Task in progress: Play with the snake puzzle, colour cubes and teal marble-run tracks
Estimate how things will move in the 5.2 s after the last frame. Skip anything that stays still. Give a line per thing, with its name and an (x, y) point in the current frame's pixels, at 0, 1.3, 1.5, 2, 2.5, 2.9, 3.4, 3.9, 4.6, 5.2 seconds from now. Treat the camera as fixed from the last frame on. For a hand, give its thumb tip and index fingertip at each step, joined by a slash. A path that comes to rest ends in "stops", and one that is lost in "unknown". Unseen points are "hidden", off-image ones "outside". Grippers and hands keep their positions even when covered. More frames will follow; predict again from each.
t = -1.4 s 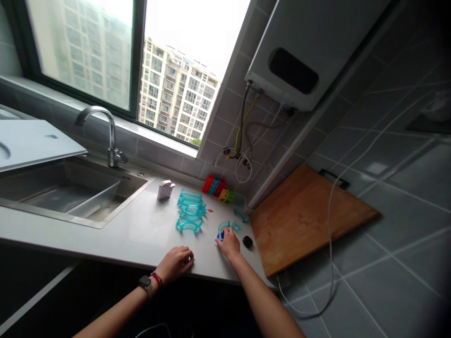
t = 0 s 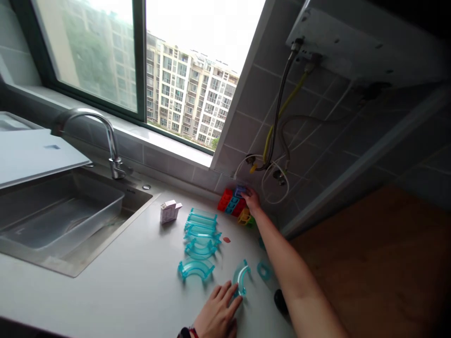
lilac and white snake puzzle: (169, 212) (169, 212) (169, 212) (169, 212) (169, 212) (169, 212) (171, 207) outside outside outside
left hand: (225, 329)/(243, 299) (227, 320)/(242, 294) (226, 312)/(242, 294) (230, 318)/(242, 296) (233, 336)/(247, 307) (203, 224)/(203, 208) (184, 204)/(181, 200) outside outside unknown

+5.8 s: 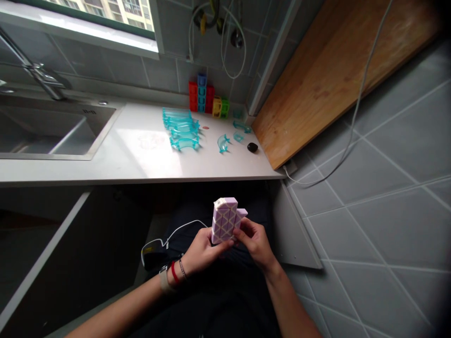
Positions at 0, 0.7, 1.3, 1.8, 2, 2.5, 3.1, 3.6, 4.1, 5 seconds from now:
lilac and white snake puzzle: (225, 221) (226, 168) (237, 145) (232, 140) (232, 141) (232, 144) (238, 146) (234, 144) (235, 144) (246, 149)
left hand: (235, 242)/(233, 244) (234, 180)/(233, 185) (236, 148)/(237, 155) (234, 140)/(234, 148) (234, 140)/(231, 153) (236, 142)/(229, 156) (236, 141)/(231, 155) (232, 137)/(228, 148) (232, 137)/(232, 148) (236, 146)/(240, 149)
right hand: (233, 230)/(235, 231) (234, 168)/(234, 172) (240, 148)/(240, 144) (243, 140)/(245, 134) (246, 141)/(246, 138) (236, 144)/(237, 146) (242, 145)/(241, 153) (232, 151)/(229, 143) (234, 149)/(237, 143) (250, 133)/(250, 135)

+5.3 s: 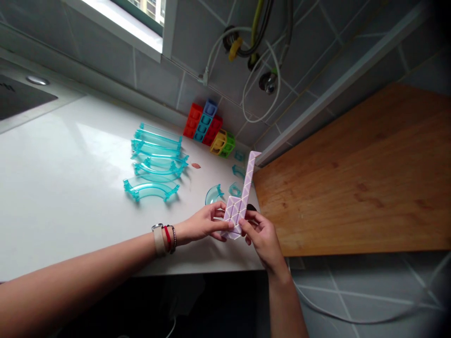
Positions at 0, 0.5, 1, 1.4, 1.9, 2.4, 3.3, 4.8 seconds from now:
lilac and white snake puzzle: (240, 208) (239, 209) (242, 210) (241, 211) (242, 222) (244, 224) (245, 227) (167, 202)
left hand: (237, 227)/(234, 217) (238, 234)/(239, 218) (238, 235)/(238, 222) (237, 234)/(238, 219) (238, 237)/(238, 220) (238, 236)/(234, 222) (236, 227)/(231, 215) (237, 229)/(240, 222)
right hand: (240, 221)/(240, 216) (240, 221)/(240, 209) (240, 224)/(244, 214) (240, 221)/(243, 213) (246, 219)/(248, 220) (249, 217)/(252, 226) (243, 224)/(244, 230) (248, 232)/(246, 235)

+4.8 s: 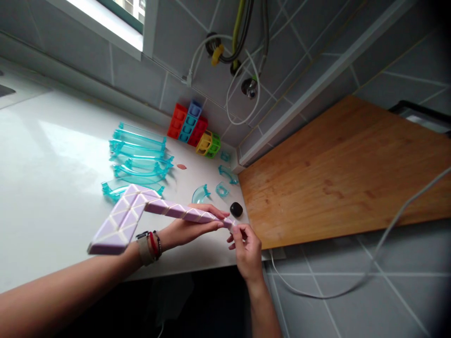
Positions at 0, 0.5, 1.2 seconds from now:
lilac and white snake puzzle: (151, 204) (148, 221) (148, 209)
left hand: (223, 226)/(226, 219) (223, 228)/(226, 226) (221, 230)/(223, 230)

